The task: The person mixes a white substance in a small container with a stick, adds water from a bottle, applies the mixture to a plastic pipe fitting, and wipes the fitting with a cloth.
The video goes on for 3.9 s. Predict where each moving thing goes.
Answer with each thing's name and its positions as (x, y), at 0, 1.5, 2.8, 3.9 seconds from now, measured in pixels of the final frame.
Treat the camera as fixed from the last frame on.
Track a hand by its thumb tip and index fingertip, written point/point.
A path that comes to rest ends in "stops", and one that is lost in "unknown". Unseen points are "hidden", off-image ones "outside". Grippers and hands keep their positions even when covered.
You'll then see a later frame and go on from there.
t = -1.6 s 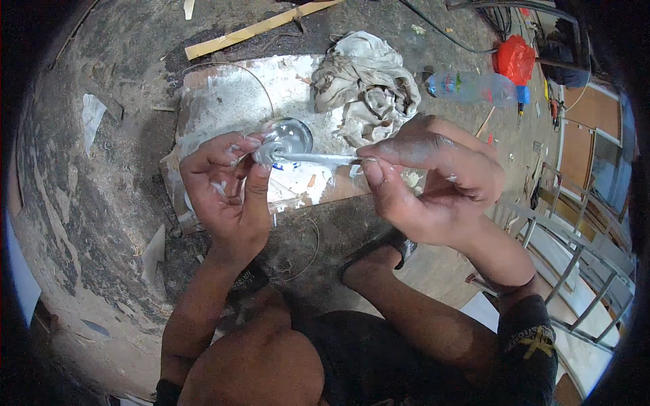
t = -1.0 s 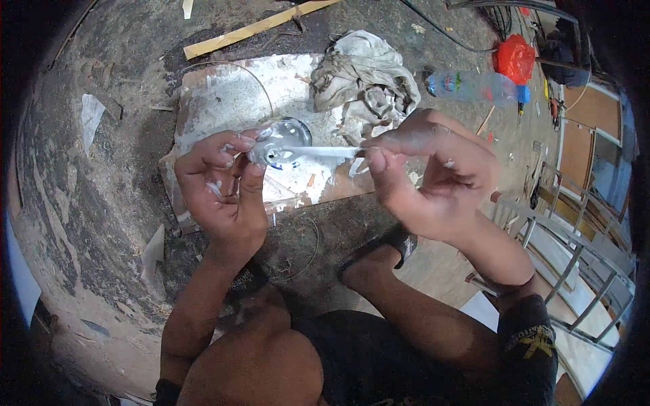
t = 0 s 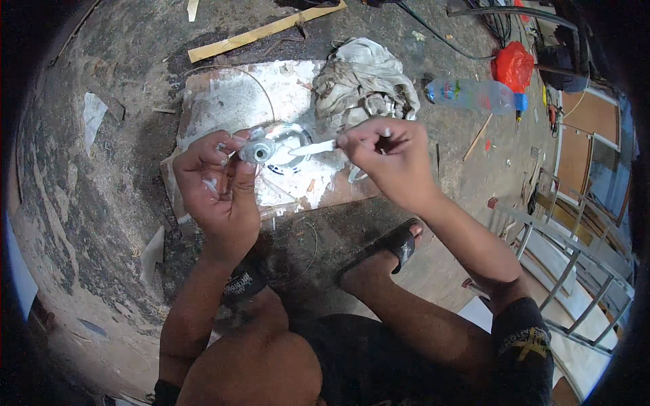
small grey pipe fitting: (258, 151) (264, 147) (284, 155) (288, 158)
flat white-coated mixing stick: (315, 148) (343, 145) (338, 162) (338, 163)
left hand: (251, 164)/(220, 151) (257, 160)/(228, 146) (274, 166)/(251, 154) (278, 171)/(254, 156)
right hand: (349, 148)/(345, 148) (386, 142)/(382, 140) (389, 161)/(385, 158) (384, 159)/(388, 161)

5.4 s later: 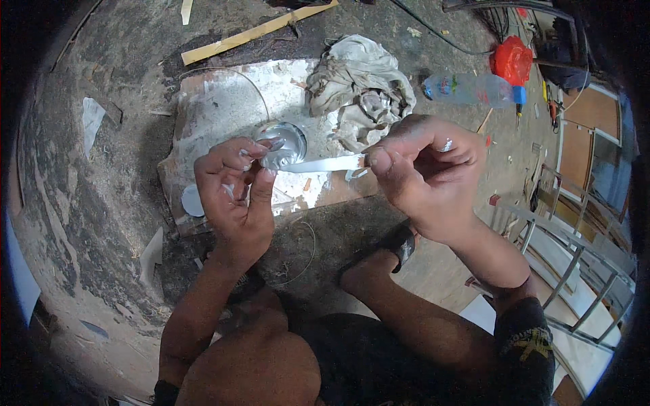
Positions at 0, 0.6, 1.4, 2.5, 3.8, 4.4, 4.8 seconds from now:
small grey pipe fitting: (279, 158) (279, 159) (269, 159) (260, 147) (262, 145) (276, 152) (278, 154)
flat white-coated mixing stick: (327, 163) (327, 165) (310, 160) (330, 151) (332, 146) (328, 157) (329, 162)
left hand: (271, 171)/(246, 157) (271, 172)/(243, 156) (262, 170)/(230, 159) (253, 160)/(223, 148) (256, 160)/(225, 146) (265, 164)/(240, 150) (267, 168)/(242, 154)
right hand: (374, 160)/(378, 162) (372, 163)/(381, 164) (347, 164)/(354, 162) (365, 138)/(367, 140) (385, 135)/(389, 138) (380, 147)/(387, 147) (380, 152)/(387, 152)

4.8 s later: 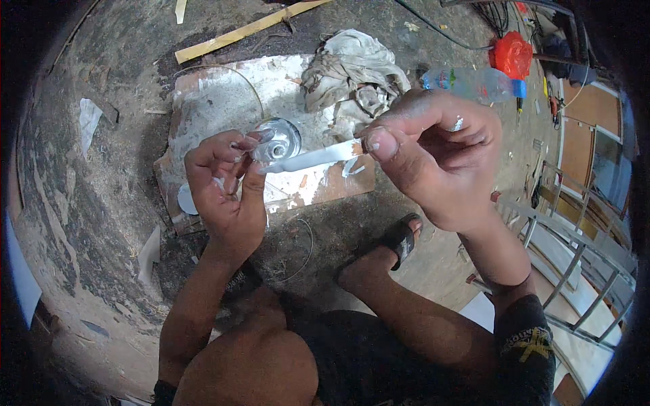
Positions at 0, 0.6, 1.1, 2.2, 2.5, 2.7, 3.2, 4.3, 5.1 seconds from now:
small grey pipe fitting: (271, 150) (274, 153) (273, 151) (274, 152) (275, 152) (274, 151) (269, 156) (250, 144) (266, 149)
flat white-coated mixing stick: (319, 156) (317, 160) (318, 158) (316, 161) (316, 162) (317, 163) (323, 145) (325, 134) (317, 155)
left hand: (261, 164)/(235, 150) (264, 165)/(237, 151) (263, 163)/(236, 148) (266, 164)/(238, 149) (268, 166)/(237, 150) (268, 166)/(236, 151) (263, 166)/(237, 162) (243, 155)/(220, 149) (257, 161)/(239, 153)
right hand: (372, 145)/(380, 145) (376, 150)/(383, 149) (376, 153)/(383, 148) (383, 162)/(380, 152) (384, 164)/(381, 153) (382, 165)/(377, 153) (364, 154)/(371, 150) (370, 125)/(366, 124) (372, 147)/(373, 140)

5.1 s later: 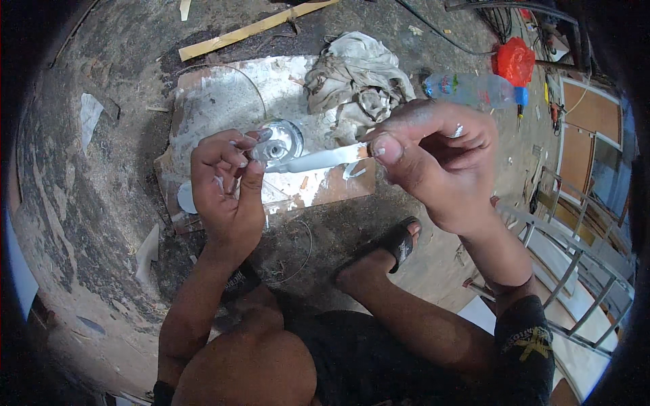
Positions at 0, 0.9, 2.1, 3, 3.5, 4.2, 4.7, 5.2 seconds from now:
small grey pipe fitting: (269, 150) (270, 152) (269, 153) (271, 155) (273, 156) (269, 155) (265, 154) (235, 149)
flat white-coated mixing stick: (322, 159) (328, 163) (318, 164) (319, 163) (319, 163) (307, 165) (303, 161) (289, 130)
left hand: (259, 162)/(242, 154) (260, 163)/(240, 155) (259, 163)/(239, 156) (261, 167)/(238, 158) (262, 166)/(240, 159) (262, 166)/(239, 159) (260, 165)/(236, 159) (228, 160)/(203, 153)
right hand: (377, 152)/(378, 146) (387, 157)/(391, 155) (378, 156)/(385, 155) (380, 158)/(384, 154) (378, 159)/(383, 153) (374, 165)/(370, 154) (356, 168)/(361, 161) (312, 143)/(316, 137)

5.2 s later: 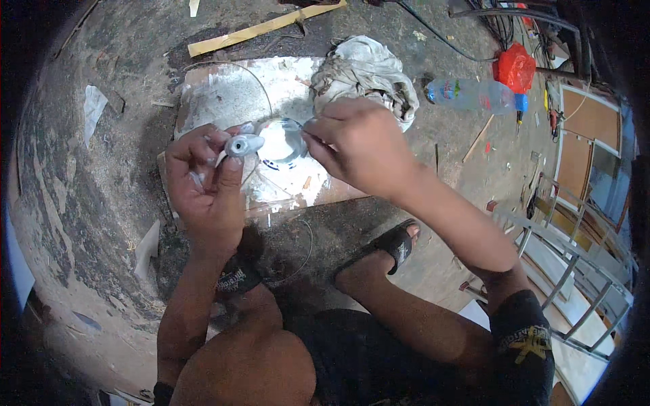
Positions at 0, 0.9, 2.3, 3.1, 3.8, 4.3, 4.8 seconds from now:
small grey pipe fitting: (243, 145) (242, 134) (250, 135) (275, 148) (274, 150) (277, 151) (282, 153)
flat white-coated mixing stick: (296, 129) (316, 140) (344, 154) (340, 160) (336, 164) stops
left hand: (236, 156)/(211, 148) (234, 146)/(208, 136) (240, 150)/(211, 137) (263, 157)/(235, 144) (265, 160)/(232, 146) (267, 162)/(236, 146) (270, 163)/(238, 146)
right hand: (319, 143)/(323, 136) (357, 132)/(356, 136) (399, 143)/(413, 147) (406, 153)/(419, 157) (406, 159)/(416, 159) (404, 162)/(415, 163) (405, 166)/(416, 167)

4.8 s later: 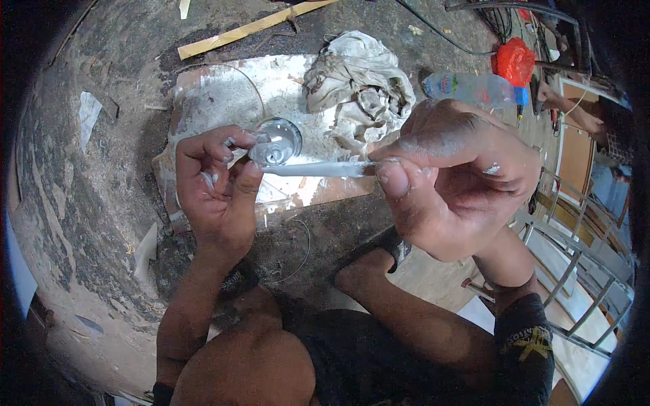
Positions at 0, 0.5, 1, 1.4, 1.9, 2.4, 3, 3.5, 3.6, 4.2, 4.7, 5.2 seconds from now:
flat white-coated mixing stick: (323, 170) (325, 170) (322, 171) (321, 174) (319, 172) (322, 174) (321, 171) (314, 166) (315, 167) (318, 166) (333, 156) (310, 166)
right hand: (395, 166)/(407, 168) (394, 170)/(406, 167) (392, 176)/(403, 166) (395, 179)/(397, 170) (386, 179)/(383, 172) (395, 182)/(394, 176) (392, 180)/(388, 172) (373, 175)/(367, 165) (372, 176)/(368, 165) (375, 175)/(381, 166) (388, 159)/(392, 155) (360, 176)/(365, 171)

